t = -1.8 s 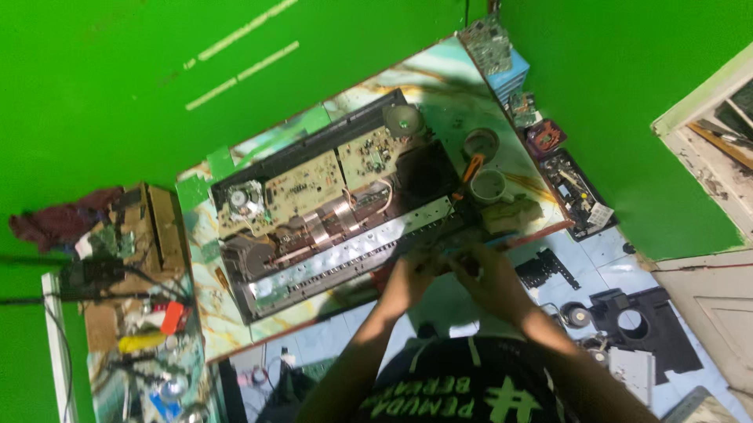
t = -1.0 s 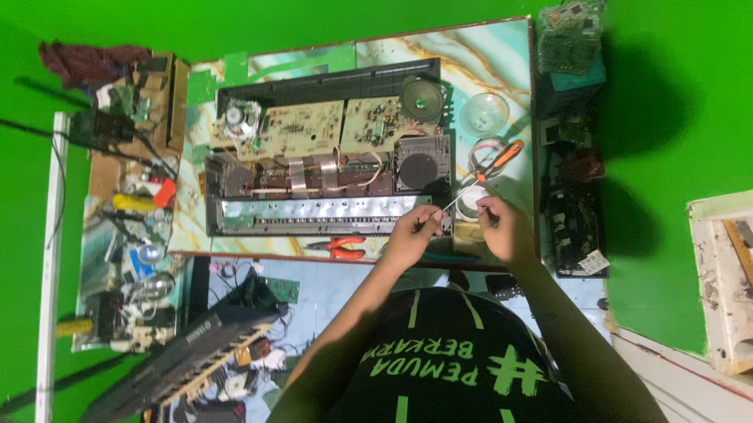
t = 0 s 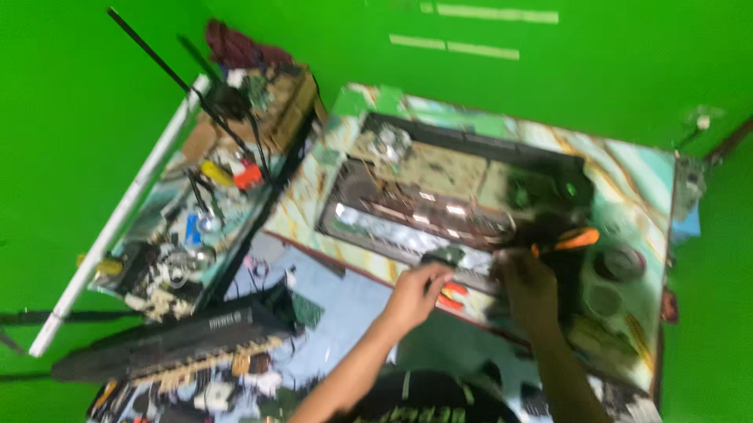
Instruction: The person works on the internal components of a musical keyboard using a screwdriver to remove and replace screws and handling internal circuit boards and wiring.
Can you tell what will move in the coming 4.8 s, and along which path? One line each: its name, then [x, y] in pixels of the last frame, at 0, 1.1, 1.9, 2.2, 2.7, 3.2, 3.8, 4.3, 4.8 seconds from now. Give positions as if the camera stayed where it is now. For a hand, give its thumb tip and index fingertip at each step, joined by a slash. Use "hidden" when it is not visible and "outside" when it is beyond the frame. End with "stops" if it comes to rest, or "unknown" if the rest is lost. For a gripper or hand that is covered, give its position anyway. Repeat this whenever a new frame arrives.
orange-handled screwdriver: [546, 247] [434, 169] [441, 186] [428, 186] [419, 191] [418, 201] [412, 191] [409, 194] [394, 174]
left hand: [447, 275]/[451, 268] [358, 192]/[360, 176] [356, 188]/[366, 175] [357, 185]/[367, 175] [373, 197]/[374, 194] [363, 207]/[376, 197] [378, 201]/[366, 181] [379, 201]/[366, 182] [369, 193]/[359, 170]
right hand: [504, 259]/[499, 260] [397, 171]/[401, 167] [403, 185]/[406, 185] [393, 186]/[397, 184] [392, 187]/[396, 186] [390, 195]/[395, 191] [388, 190]/[390, 186] [389, 192]/[388, 188] [383, 187]/[380, 183]

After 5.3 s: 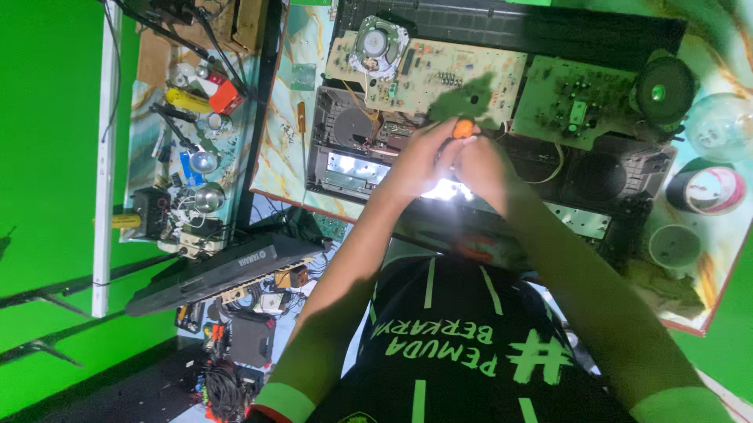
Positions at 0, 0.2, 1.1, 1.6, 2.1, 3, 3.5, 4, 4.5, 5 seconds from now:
orange-handled screwdriver: [464, 129] [466, 134] [535, 113] hidden hidden hidden hidden hidden hidden hidden
left hand: [469, 140]/[475, 125] [468, 146]/[473, 128] [532, 151]/[548, 128] [552, 101]/[556, 63] [635, 109]/[621, 81] [630, 83]/[606, 57] [617, 78]/[580, 32] [583, 64]/[541, 37] [552, 85]/[545, 63] [559, 91]/[551, 74]
right hand: [458, 158]/[459, 159] [494, 138]/[485, 122] [515, 115]/[535, 118] [580, 96]/[593, 87] [571, 70]/[583, 51] [582, 32]/[566, 42] [554, 50]/[554, 48] [548, 60]/[543, 30] [542, 64]/[538, 33] [556, 85]/[571, 55]

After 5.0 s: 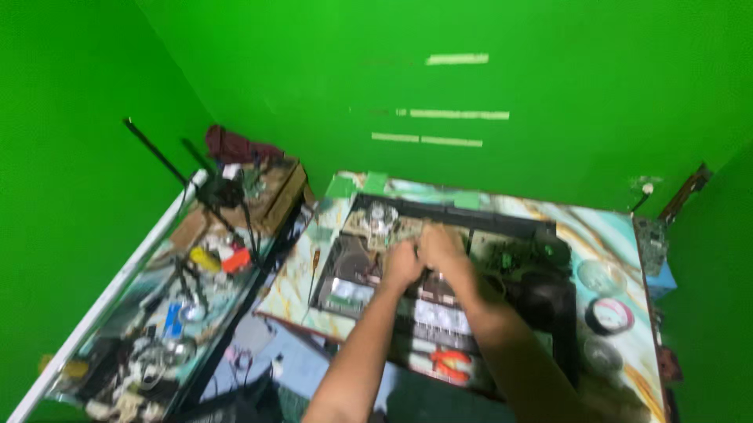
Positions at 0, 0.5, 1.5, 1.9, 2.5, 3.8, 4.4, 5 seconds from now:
left hand: [424, 253]/[420, 246] [433, 255]/[431, 244] [411, 254]/[405, 250] [418, 259]/[418, 241] [416, 265]/[413, 257] [429, 263]/[415, 266] [421, 261]/[415, 255] [424, 253]/[427, 240]
right hand: [421, 249]/[428, 236] [415, 240]/[420, 227] [403, 237]/[414, 241] [415, 262]/[416, 249] [405, 250]/[420, 233] [422, 269]/[430, 245] [409, 245]/[422, 236] [425, 247]/[425, 234]

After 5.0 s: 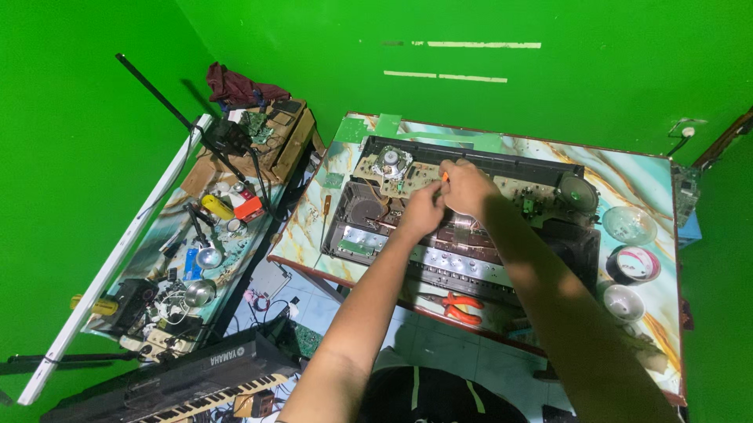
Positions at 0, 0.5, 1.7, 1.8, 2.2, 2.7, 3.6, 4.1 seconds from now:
orange-handled screwdriver: [445, 180] [447, 179] hidden hidden hidden hidden [456, 165] [463, 170]
left hand: [443, 196]/[446, 182] [446, 196]/[440, 187] [456, 190]/[456, 191] [461, 189]/[463, 186] [469, 188]/[468, 180] [462, 185]/[463, 177] [461, 188]/[458, 177] [459, 193]/[454, 171]
right hand: [443, 189]/[443, 176] [443, 181]/[451, 175] [454, 183]/[455, 163] [454, 183]/[457, 161] [461, 173]/[456, 161] [453, 177]/[446, 158] [457, 183]/[458, 166] [462, 195]/[454, 180]

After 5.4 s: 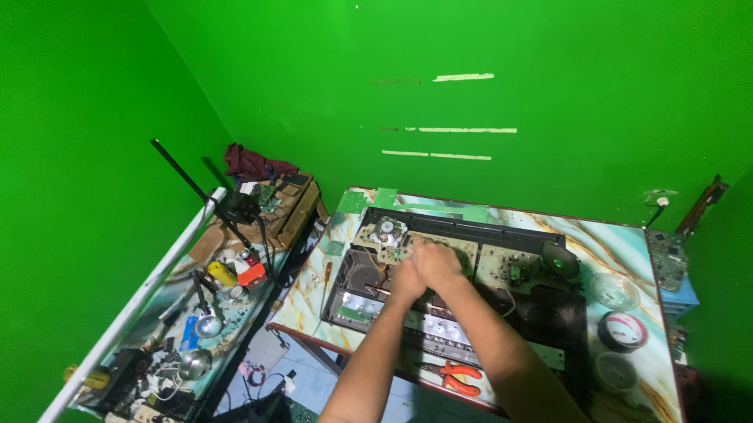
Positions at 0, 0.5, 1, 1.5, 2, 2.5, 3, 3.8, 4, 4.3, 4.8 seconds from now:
left hand: [430, 268]/[423, 265] [426, 277]/[425, 267] [424, 262]/[420, 261] [431, 269]/[429, 264] [422, 260]/[419, 265] [433, 269]/[432, 268] [433, 265]/[433, 270] [444, 270]/[442, 260] stops
right hand: [415, 256]/[420, 248] [417, 254]/[426, 247] [415, 254]/[419, 252] [415, 253]/[416, 250] [415, 254]/[418, 247] [428, 255]/[431, 245] [424, 255]/[427, 245] [443, 255]/[440, 244] [441, 260]/[437, 247] [435, 258]/[432, 243] [434, 259]/[432, 243]

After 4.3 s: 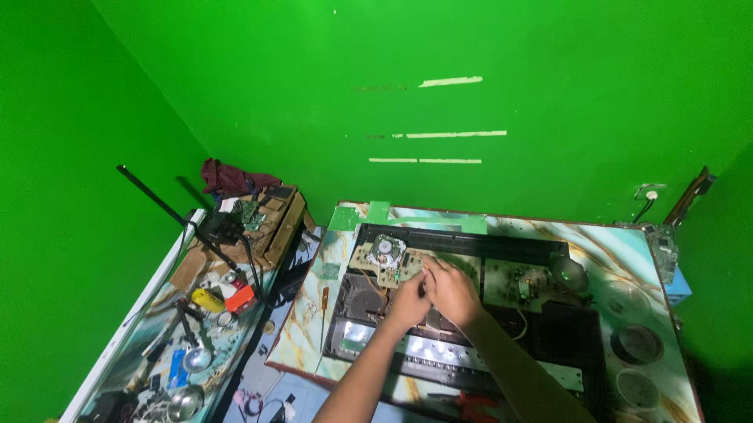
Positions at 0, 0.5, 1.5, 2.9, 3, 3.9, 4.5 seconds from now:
orange-handled screwdriver: [425, 269] [427, 270] [432, 272] [429, 280] [432, 274] [428, 282] [414, 283]
left hand: [432, 291]/[430, 275] [427, 288]/[430, 271] [433, 291]/[432, 281] [430, 296]/[431, 282] [432, 293]/[433, 286] [429, 303]/[432, 296] [407, 302]/[413, 288]
right hand: [428, 273]/[424, 257] [427, 274]/[423, 257] [427, 276]/[427, 258] [428, 281]/[429, 271] [430, 277]/[430, 267] [422, 281]/[426, 268] [415, 289]/[417, 276]

